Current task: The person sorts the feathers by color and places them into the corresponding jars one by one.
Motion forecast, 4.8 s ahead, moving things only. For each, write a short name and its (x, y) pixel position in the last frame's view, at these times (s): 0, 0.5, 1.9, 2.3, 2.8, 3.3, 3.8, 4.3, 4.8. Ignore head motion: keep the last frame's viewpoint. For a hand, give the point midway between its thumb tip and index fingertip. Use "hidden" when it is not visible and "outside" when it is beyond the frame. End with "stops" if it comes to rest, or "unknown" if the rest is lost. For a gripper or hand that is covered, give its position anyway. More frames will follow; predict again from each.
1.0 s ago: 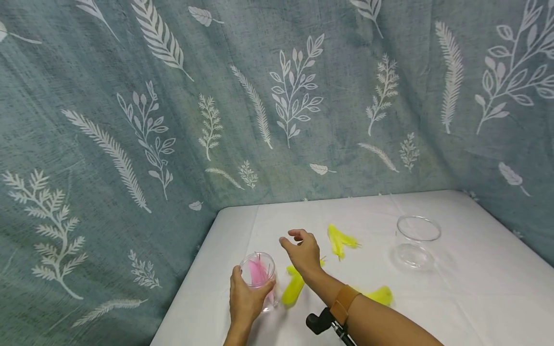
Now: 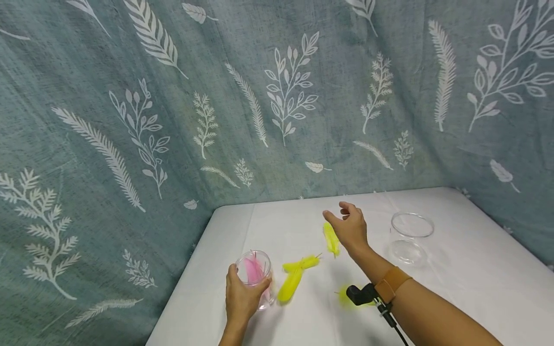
left hand: (261, 267) (261, 267) (260, 267) (260, 266) (260, 266) (262, 255) (290, 248) (317, 248) (337, 262)
right hand: (336, 207) (370, 198) (414, 217) stops

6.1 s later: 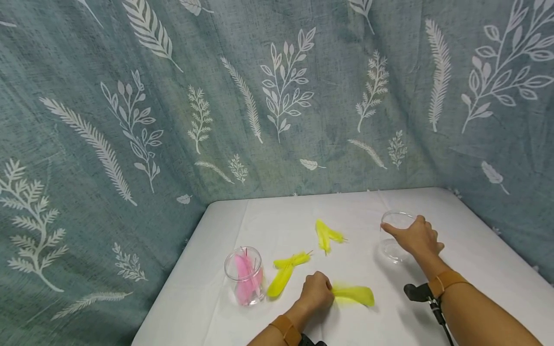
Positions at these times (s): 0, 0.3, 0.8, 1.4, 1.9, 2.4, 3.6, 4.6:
wide clear glass jar: (396, 237) (397, 238) (397, 237) (396, 238) (395, 241) (394, 251) (387, 270) (384, 269)
fluffy yellow feather: (353, 295) (355, 294) (352, 258) (366, 223) (373, 223) (376, 225) (387, 257) (383, 285)
left hand: (334, 290) (336, 287) (337, 259) (349, 227) (356, 225) (358, 227) (378, 251) (358, 230)
right hand: (403, 221) (403, 221) (403, 221) (404, 222) (403, 224) (400, 232) (390, 248) (390, 249)

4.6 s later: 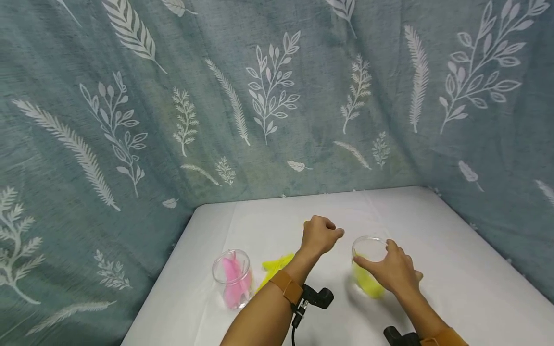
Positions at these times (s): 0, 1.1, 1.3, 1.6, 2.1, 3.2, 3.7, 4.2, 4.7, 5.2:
long yellow feather: (267, 278) hidden hidden hidden (279, 289) (315, 246) (325, 228) (346, 230) (358, 243) (366, 255)
left hand: (344, 229) (290, 255) (287, 261) (284, 263) (286, 263) (303, 229) (314, 214) (334, 214) (350, 225) (360, 241)

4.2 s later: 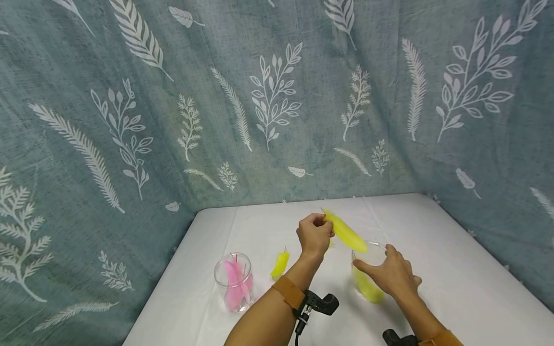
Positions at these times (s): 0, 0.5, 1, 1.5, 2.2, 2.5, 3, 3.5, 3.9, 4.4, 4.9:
long yellow feather: (346, 234) (358, 246) (366, 259) (365, 276) (364, 271) stops
small yellow feather: (280, 265) (280, 265) (280, 265) (280, 265) (280, 265) (280, 265) (280, 265) (273, 251) (270, 251) (270, 252) (272, 247)
left hand: (335, 218) (350, 229) (360, 244) (362, 247) (326, 231) (308, 231) (283, 245) (279, 257) (283, 260) stops

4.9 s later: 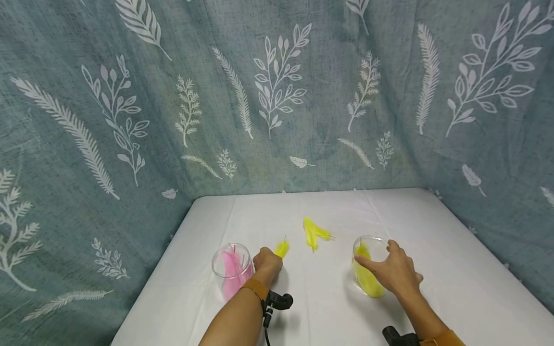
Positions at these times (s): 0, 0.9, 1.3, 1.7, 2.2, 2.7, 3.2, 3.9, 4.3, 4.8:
small yellow feather: (282, 250) (285, 242) (301, 230) (317, 221) (334, 221) (349, 230) (359, 239) (365, 243) (366, 250) (368, 269)
left hand: (280, 256) (286, 253) (298, 243) (308, 233) (322, 229) (334, 232) (343, 236) (351, 234) (360, 238) (356, 236)

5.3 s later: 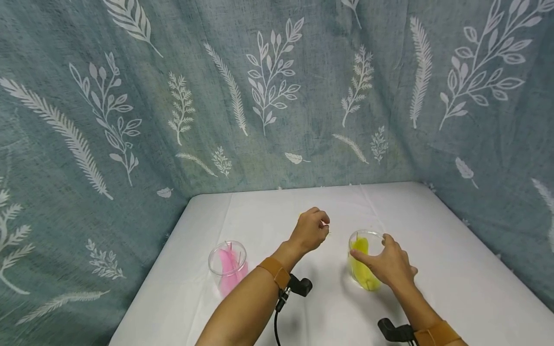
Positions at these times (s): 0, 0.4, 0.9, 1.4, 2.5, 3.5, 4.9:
curved yellow feather: (305, 230) (305, 230) (305, 230) (305, 230) (303, 225) (303, 223) (315, 208)
left hand: (332, 223) (318, 224) (308, 234) (311, 242) (313, 244) (305, 236) (311, 213)

